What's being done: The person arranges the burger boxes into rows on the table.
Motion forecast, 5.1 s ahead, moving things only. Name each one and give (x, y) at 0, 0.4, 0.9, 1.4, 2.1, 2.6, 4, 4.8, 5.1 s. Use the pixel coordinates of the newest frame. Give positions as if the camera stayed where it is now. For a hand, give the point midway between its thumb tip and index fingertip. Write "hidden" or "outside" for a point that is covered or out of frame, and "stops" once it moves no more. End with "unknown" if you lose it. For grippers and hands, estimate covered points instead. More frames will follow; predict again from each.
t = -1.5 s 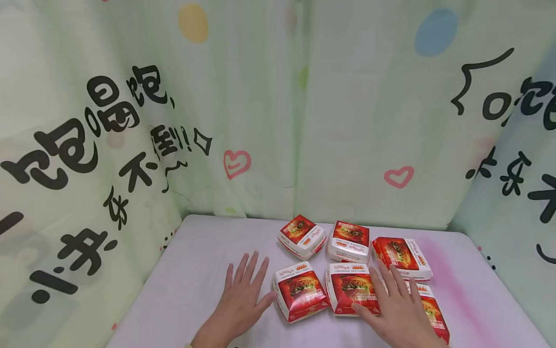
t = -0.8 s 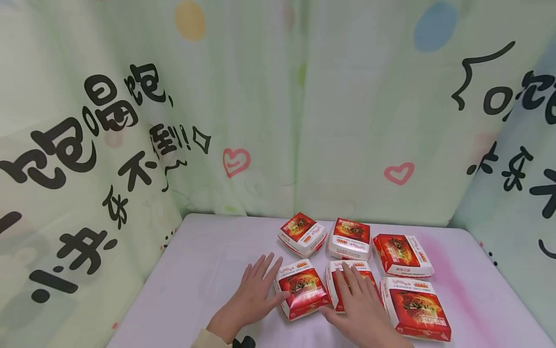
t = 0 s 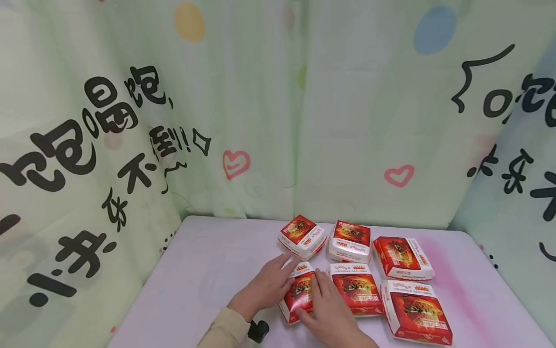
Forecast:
red and white burger box: (301, 292) (301, 292) (299, 292) (296, 293) (293, 303) (293, 306) (291, 312) (284, 305) (283, 307)
left hand: (305, 267) (307, 275) (306, 277) (297, 271) (295, 288) (292, 296) (291, 312) (289, 304) (291, 306)
right hand: (309, 291) (306, 293) (303, 294) (298, 294) (296, 306) (294, 305) (299, 307) stops

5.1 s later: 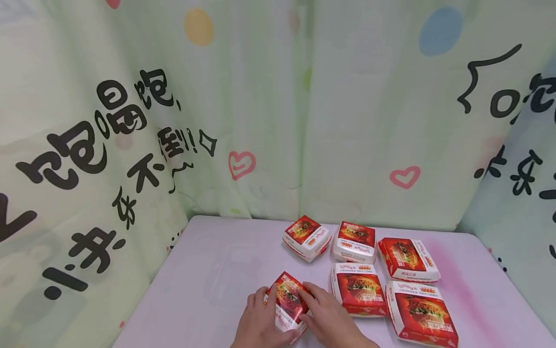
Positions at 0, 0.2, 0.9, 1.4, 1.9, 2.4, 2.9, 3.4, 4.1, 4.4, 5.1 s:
red and white burger box: (287, 306) (289, 308) (293, 312) (291, 314) (285, 316) (278, 320) (276, 319) (276, 319) stops
left hand: (295, 305) (296, 309) (302, 313) (301, 314) (292, 315) (286, 319) (282, 317) (285, 317) (293, 316) (300, 313) (331, 305)
right hand: (304, 302) (304, 303) (300, 315) (297, 317) (290, 319) (284, 323) (286, 326) (286, 325) (299, 318) (310, 311) (344, 302)

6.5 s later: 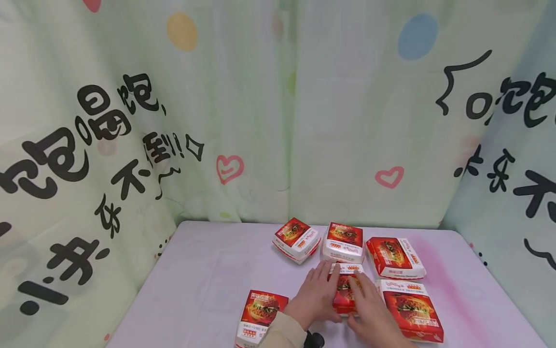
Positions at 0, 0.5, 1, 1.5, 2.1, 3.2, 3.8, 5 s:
red and white burger box: (347, 289) (347, 289) (345, 289) (344, 292) (344, 298) (343, 307) (340, 302) (341, 306)
left hand: (348, 288) (345, 284) (344, 287) (342, 295) (338, 301) (338, 301) (343, 306) (343, 307)
right hand: (353, 296) (352, 295) (351, 293) (349, 294) (347, 305) (347, 311) (355, 304) (346, 311)

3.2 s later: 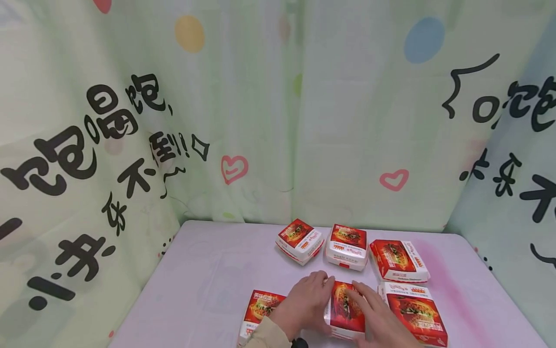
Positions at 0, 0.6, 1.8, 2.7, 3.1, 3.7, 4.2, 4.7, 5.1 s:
red and white burger box: (346, 308) (343, 303) (344, 308) (342, 316) (336, 325) (325, 330) (320, 329) (315, 330) (315, 330)
left hand: (341, 302) (346, 308) (346, 309) (348, 317) (344, 322) (336, 328) (333, 328) unknown
right hand: (350, 313) (358, 306) (349, 313) (344, 318) (343, 325) (332, 331) (327, 332) (320, 331) (321, 331)

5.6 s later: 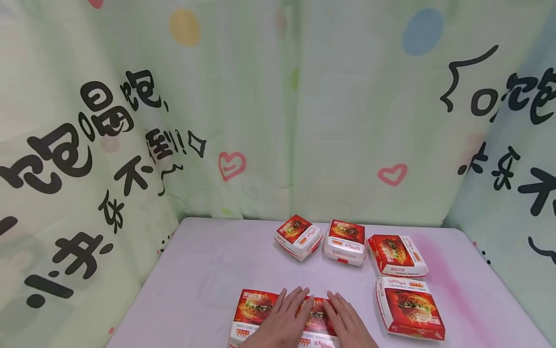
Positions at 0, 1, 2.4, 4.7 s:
red and white burger box: (410, 307) (410, 307) (411, 309) (398, 311)
left hand: (325, 322) (356, 304) (401, 308) (393, 313)
right hand: (324, 323) (369, 301) (409, 311) (400, 314)

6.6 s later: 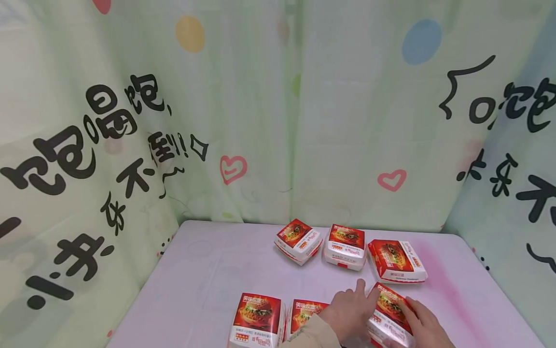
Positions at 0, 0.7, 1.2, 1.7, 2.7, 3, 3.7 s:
red and white burger box: (389, 316) (389, 317) (388, 317) (384, 319) (380, 329) (377, 334) (373, 337)
left hand: (382, 317) (387, 314) (385, 314) (386, 317) (387, 327) (384, 330) (384, 334)
right hand: (395, 318) (392, 322) (388, 320) (383, 323) (380, 329) (377, 333) (374, 336)

